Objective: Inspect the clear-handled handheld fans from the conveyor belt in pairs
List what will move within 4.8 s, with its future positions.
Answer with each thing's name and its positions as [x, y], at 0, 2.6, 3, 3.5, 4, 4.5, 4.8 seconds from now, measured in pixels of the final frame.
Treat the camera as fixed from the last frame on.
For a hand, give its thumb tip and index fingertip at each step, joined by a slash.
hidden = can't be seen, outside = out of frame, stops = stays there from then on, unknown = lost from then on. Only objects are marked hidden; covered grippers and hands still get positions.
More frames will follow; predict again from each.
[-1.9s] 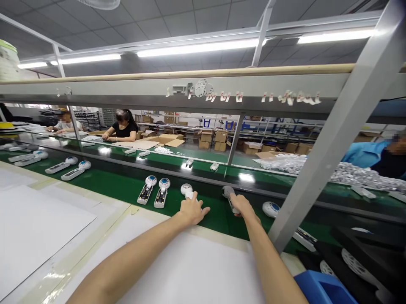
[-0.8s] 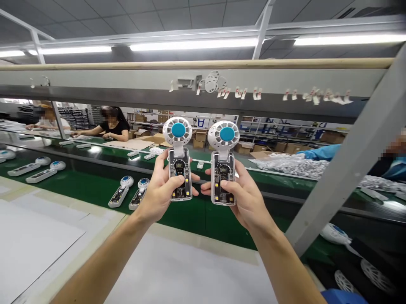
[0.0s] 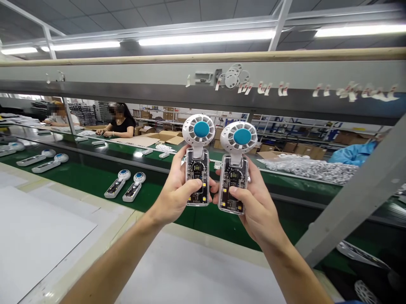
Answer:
white clear-handled fan: [198, 160] [172, 177] [170, 196] [162, 194] [146, 196] stops
white clear-handled fan: hidden [308, 209] [232, 210] [218, 211] stops
white clear-handled fan: [194, 207] [194, 207] [194, 207] [194, 207] [190, 204] [207, 178] [194, 163]
white clear-handled fan: [355, 253] [355, 253] [355, 253] [254, 226] [242, 225] [240, 188] [229, 179]
left hand: [207, 178]/[192, 146] [187, 167]/[181, 162] [172, 184]/[168, 183] [168, 190]/[163, 186] [180, 191]/[177, 193] [197, 178]/[195, 166] [202, 178]/[190, 153]
right hand: [227, 183]/[236, 154] [290, 178]/[272, 178] [215, 196]/[218, 193] [234, 208]/[235, 203] [225, 219]/[229, 218] [226, 187]/[222, 173] [224, 190]/[225, 160]

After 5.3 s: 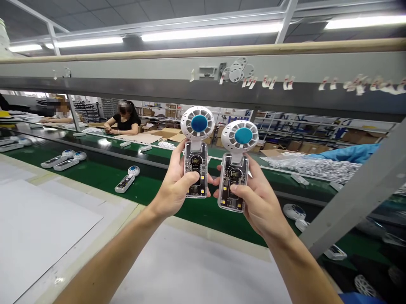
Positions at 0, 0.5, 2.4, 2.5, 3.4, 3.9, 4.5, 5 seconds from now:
white clear-handled fan: [197, 152] [196, 154] [157, 167] [172, 174] [182, 191] [173, 193] stops
white clear-handled fan: hidden [238, 168] hidden [319, 200] [218, 203] stops
white clear-handled fan: [310, 230] [310, 230] [310, 230] [310, 230] [310, 230] [310, 230] [248, 209] [265, 178]
white clear-handled fan: hidden hidden [300, 213] [300, 213] [300, 213] [300, 213] [304, 220] [262, 204]
left hand: [203, 171]/[190, 140] [204, 173]/[189, 142] [180, 158]/[173, 162] [190, 163]/[182, 165] [180, 185]/[175, 186] [191, 190]/[186, 188] [204, 200]/[199, 196] [205, 179]/[196, 174]

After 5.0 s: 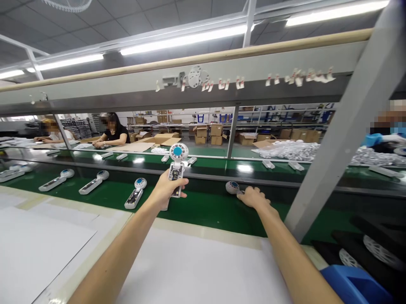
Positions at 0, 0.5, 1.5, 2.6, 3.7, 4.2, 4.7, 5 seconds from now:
white clear-handled fan: hidden [144, 160] [159, 161] [150, 162] [156, 167] [84, 165] [143, 179] [151, 188]
white clear-handled fan: [245, 195] [216, 197] [162, 164] [151, 169] [153, 180] [188, 177] [208, 176] [208, 184]
left hand: [189, 179]/[181, 175] [161, 161]/[165, 156] [183, 177]/[172, 151] [181, 179]/[170, 151] [182, 169]/[172, 157] [117, 156]/[109, 163] [179, 177]/[173, 171] [188, 190]/[183, 185]
right hand: [239, 194]/[246, 192] [225, 202]/[228, 201] [203, 177]/[206, 157] [201, 178]/[206, 154] [204, 171]/[207, 162] unknown

